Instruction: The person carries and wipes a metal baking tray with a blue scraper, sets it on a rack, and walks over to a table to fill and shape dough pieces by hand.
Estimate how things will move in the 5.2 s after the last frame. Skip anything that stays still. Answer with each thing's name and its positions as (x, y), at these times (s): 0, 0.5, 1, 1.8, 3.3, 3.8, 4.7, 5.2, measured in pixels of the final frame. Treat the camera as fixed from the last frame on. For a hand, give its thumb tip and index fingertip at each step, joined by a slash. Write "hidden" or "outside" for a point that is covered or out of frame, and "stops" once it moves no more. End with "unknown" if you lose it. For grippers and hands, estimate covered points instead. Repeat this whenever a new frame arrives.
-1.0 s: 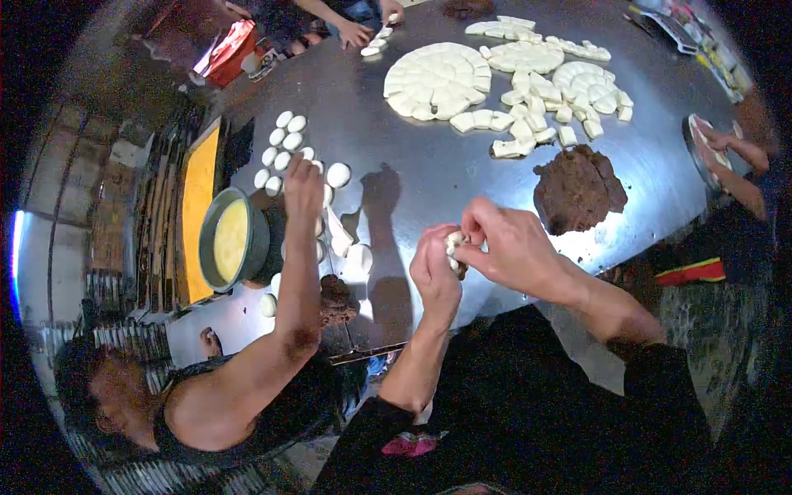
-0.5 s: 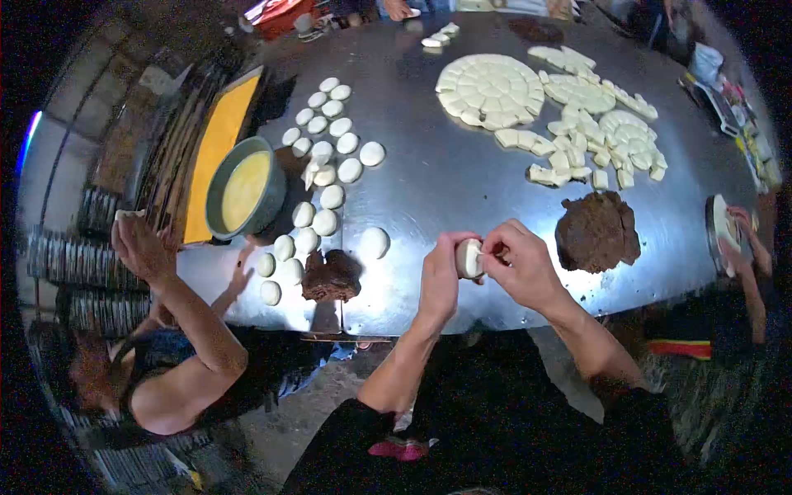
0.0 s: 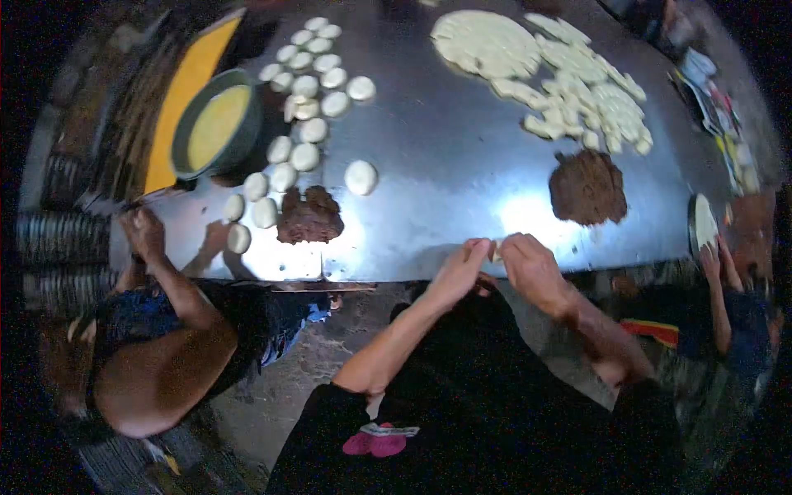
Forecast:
round filled dough bun: (494, 250) hidden hidden (346, 146) stops
white dough piece: (536, 125) (536, 125) (504, 163) (430, 247) (526, 197) (505, 174) (475, 176) (491, 168)
left hand: (478, 236)/(489, 246) (387, 244)/(390, 240) (540, 121)/(532, 110) (421, 247)/(415, 242) (535, 191)/(533, 188) (503, 172)/(509, 171) (464, 157)/(478, 163) (473, 137)/(497, 150)
right hand: (508, 262)/(502, 253) (483, 225)/(480, 195) (489, 230)/(491, 202) (372, 161)/(364, 152) (592, 233)/(592, 228) (527, 201)/(532, 170) (494, 171)/(494, 156) (508, 161)/(509, 147)

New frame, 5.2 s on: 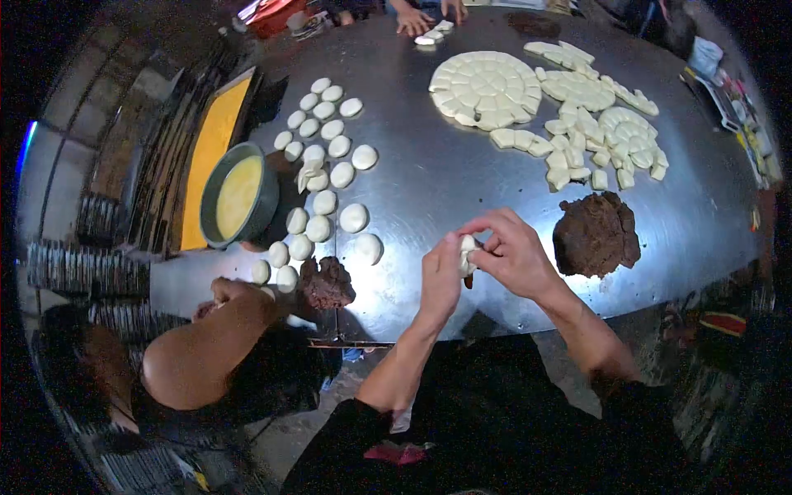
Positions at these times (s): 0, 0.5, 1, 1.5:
white dough piece: (468, 254) (433, 287) (419, 307) (492, 324)
left hand: (443, 230)/(473, 235) (411, 266)/(442, 270) (390, 284)/(427, 288) (453, 321)/(457, 309)
right hand: (478, 251)/(478, 237) (439, 288)/(438, 277) (421, 312)/(416, 300) (498, 339)/(493, 327)

